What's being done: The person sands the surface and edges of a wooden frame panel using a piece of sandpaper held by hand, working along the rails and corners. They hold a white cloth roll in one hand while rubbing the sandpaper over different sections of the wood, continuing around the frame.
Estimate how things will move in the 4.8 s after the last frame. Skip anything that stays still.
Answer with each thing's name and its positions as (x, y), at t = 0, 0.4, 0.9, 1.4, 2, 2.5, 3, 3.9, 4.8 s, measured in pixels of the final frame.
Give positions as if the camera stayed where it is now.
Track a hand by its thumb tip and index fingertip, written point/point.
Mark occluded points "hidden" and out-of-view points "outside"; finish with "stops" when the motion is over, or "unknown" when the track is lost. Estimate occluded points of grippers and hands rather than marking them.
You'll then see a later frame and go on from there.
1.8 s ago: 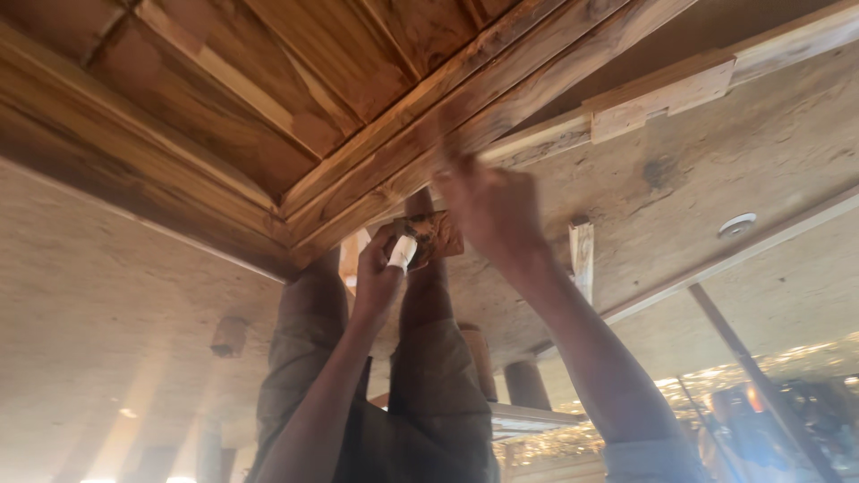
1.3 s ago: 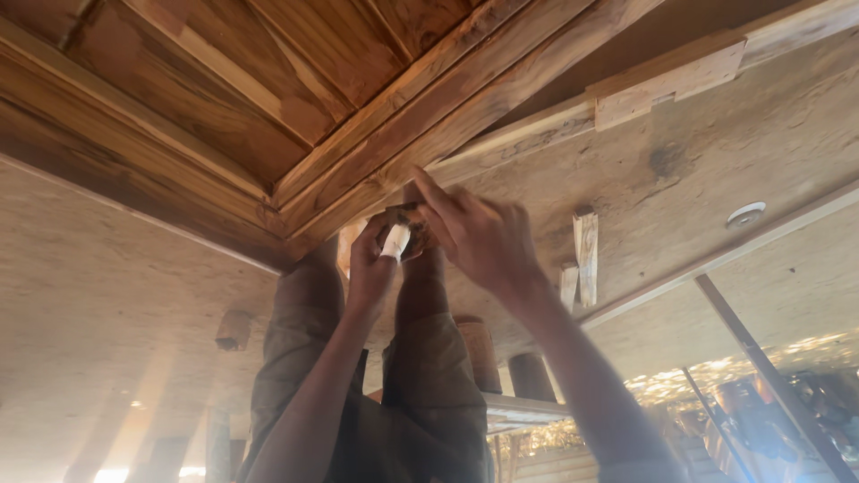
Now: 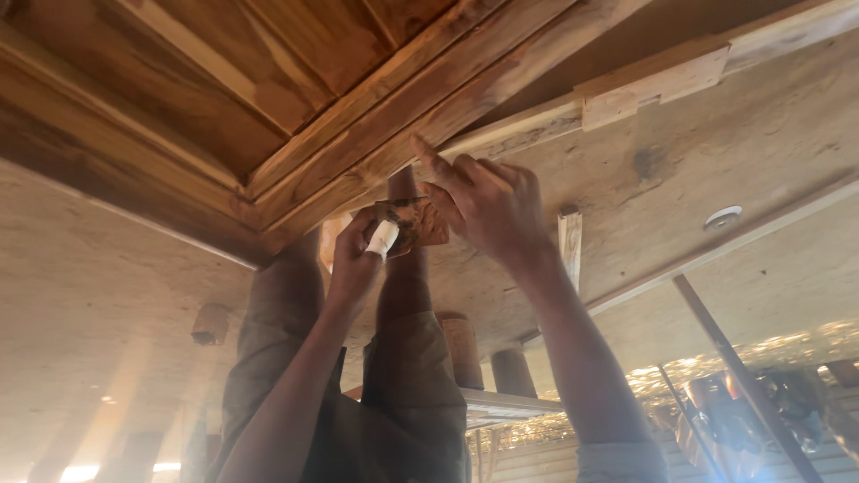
metal scraper with brown wood filler: (416, 224) (395, 231) (404, 222) (409, 222) (413, 219) (403, 214) (415, 212) (430, 208) (431, 210)
right hand: (423, 186)/(421, 137) (370, 187)/(373, 127) (383, 178)/(410, 105) (436, 243)/(435, 200) (432, 107)/(437, 47) (415, 225)/(413, 185) (437, 167)/(439, 127) (431, 223)/(420, 169) (461, 37)/outside

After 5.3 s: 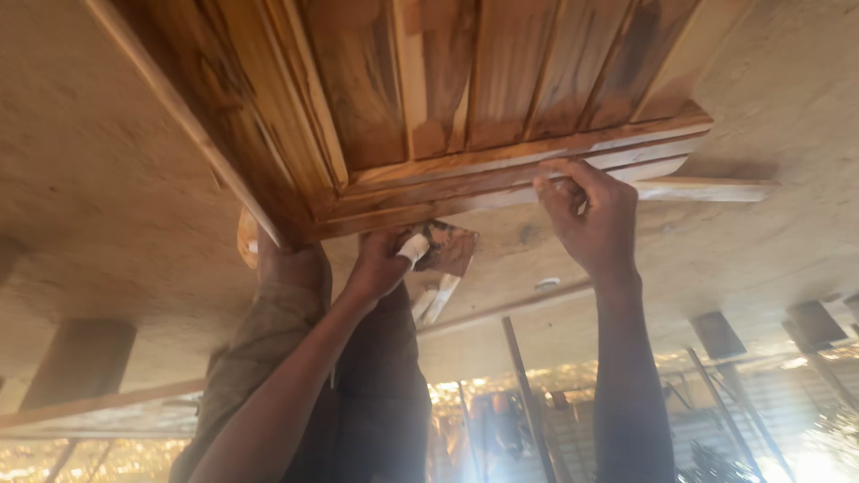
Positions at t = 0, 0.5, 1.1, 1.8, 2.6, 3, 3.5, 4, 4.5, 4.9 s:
metal scraper with brown wood filler: (446, 248) (451, 252) (456, 264) (417, 252) (539, 245) (536, 234) (496, 235) (486, 205) (525, 212) (528, 220)
left hand: (423, 243)/(425, 229) (428, 247)/(423, 229) (440, 253)/(439, 239) (426, 285)/(431, 259) (502, 268)/(498, 235) (498, 257)/(494, 226) (452, 258)/(447, 220) (456, 231)/(449, 196) (492, 231)/(485, 199) (493, 243)/(487, 202)
right hand: (533, 182)/(549, 153) (440, 199)/(463, 154) (388, 211)/(396, 163) (397, 247)/(400, 205) (591, 178)/(594, 143) (571, 163)/(622, 111) (590, 165)/(632, 116) (512, 236)/(510, 172) (588, 163)/(607, 118) (580, 158)/(600, 120)

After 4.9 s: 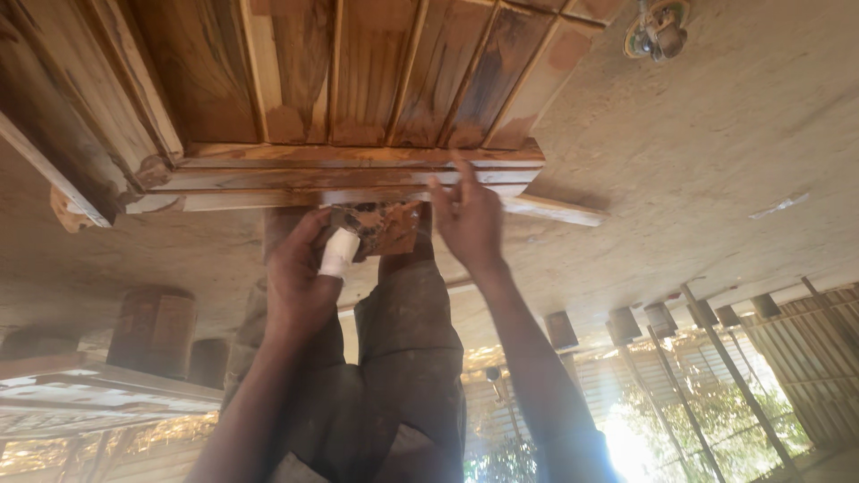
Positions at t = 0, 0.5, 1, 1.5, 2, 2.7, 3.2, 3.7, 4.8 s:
metal scraper with brown wood filler: (377, 228) (348, 223) (381, 238) (332, 239) (337, 236) (387, 238) (403, 220) (393, 210) (349, 224)
left hand: (343, 245)/(342, 207) (314, 238)/(312, 209) (353, 247)/(353, 220) (294, 253)/(293, 219) (300, 250)/(307, 219) (362, 251)/(368, 225) (377, 237)/(381, 206) (365, 220)/(374, 196) (325, 229)/(334, 198)
right hand: (433, 180)/(452, 151) (442, 201)/(478, 163) (413, 208)/(444, 164) (394, 223)/(417, 189) (379, 255)/(392, 225) (438, 254)/(452, 236) (431, 209)/(456, 187) (396, 223)/(402, 195) (391, 209)/(413, 194)

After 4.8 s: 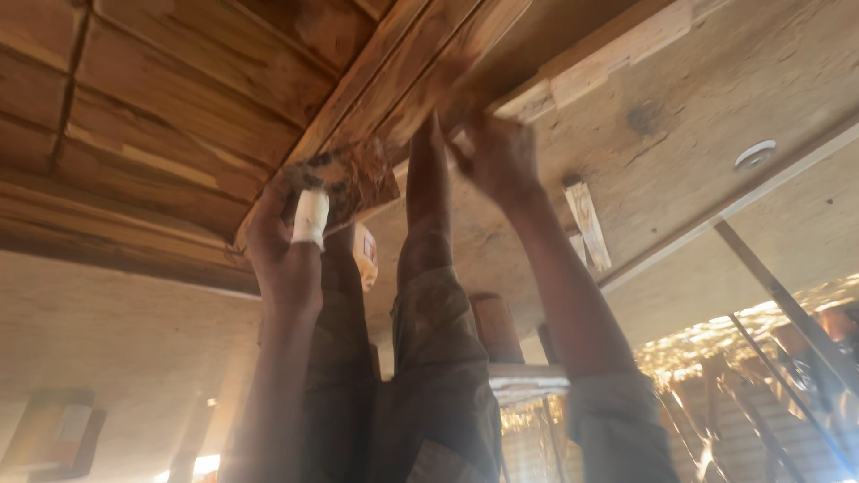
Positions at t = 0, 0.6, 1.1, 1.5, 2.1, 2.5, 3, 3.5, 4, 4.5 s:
metal scraper with brown wood filler: (349, 181) (358, 177) (358, 147) (394, 114) (476, 100) (507, 112) (512, 104) (444, 156) (423, 163) (430, 192)
left hand: (314, 204)/(306, 169) (326, 198)/(323, 169) (324, 177)/(320, 147) (371, 134)/(363, 109) (444, 137)/(435, 94) (473, 159)/(466, 106) (478, 128)/(473, 100) (419, 172)/(420, 155) (400, 181)/(400, 160) (398, 197)/(406, 181)
right hand: (431, 126)/(447, 86) (419, 137)/(418, 65) (437, 103)/(422, 77) (445, 124)/(431, 46) (559, 49)/(572, 8) outside outside outside outside (500, 93)/(500, 55)

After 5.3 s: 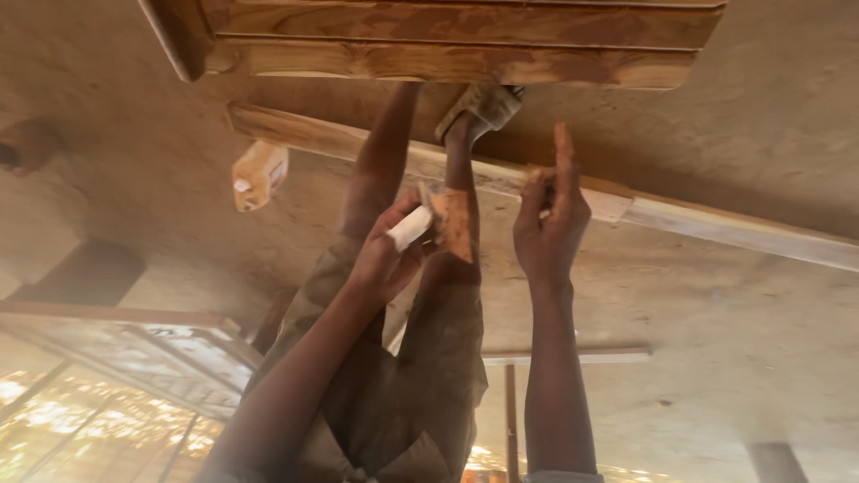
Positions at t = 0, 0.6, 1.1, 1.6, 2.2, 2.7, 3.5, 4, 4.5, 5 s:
metal scraper with brown wood filler: (448, 221) (359, 234) (351, 233) (282, 232) (338, 226) (201, 203) (2, 46) outside outside hidden
left hand: (422, 215)/(436, 202) (333, 228)/(353, 206) (325, 235)/(339, 222) (259, 235)/(272, 216) (308, 231)/(322, 213) (171, 210)/(192, 185) outside outside unknown
right hand: (540, 166)/(566, 120) (457, 120)/(453, 74) (372, 128)/(376, 85) (518, 97)/(581, 60) (360, 135)/(346, 87) (239, 46)/outside outside outside outside unknown

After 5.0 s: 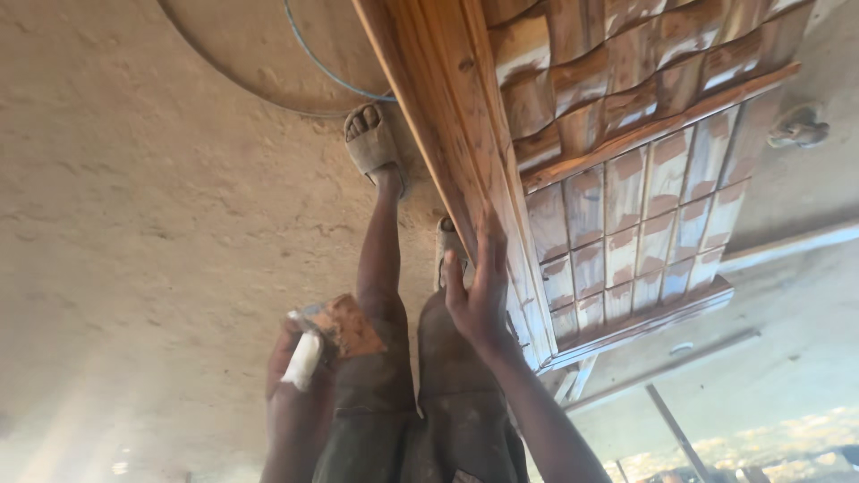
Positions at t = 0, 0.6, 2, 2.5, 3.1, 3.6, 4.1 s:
metal scraper with brown wood filler: (341, 326) (262, 268) outside outside outside outside outside
left hand: (306, 344)/(311, 315) (239, 283)/(235, 252) outside outside outside outside unknown
right hand: (451, 252)/(486, 209) (447, 119)/(490, 68) outside outside outside unknown

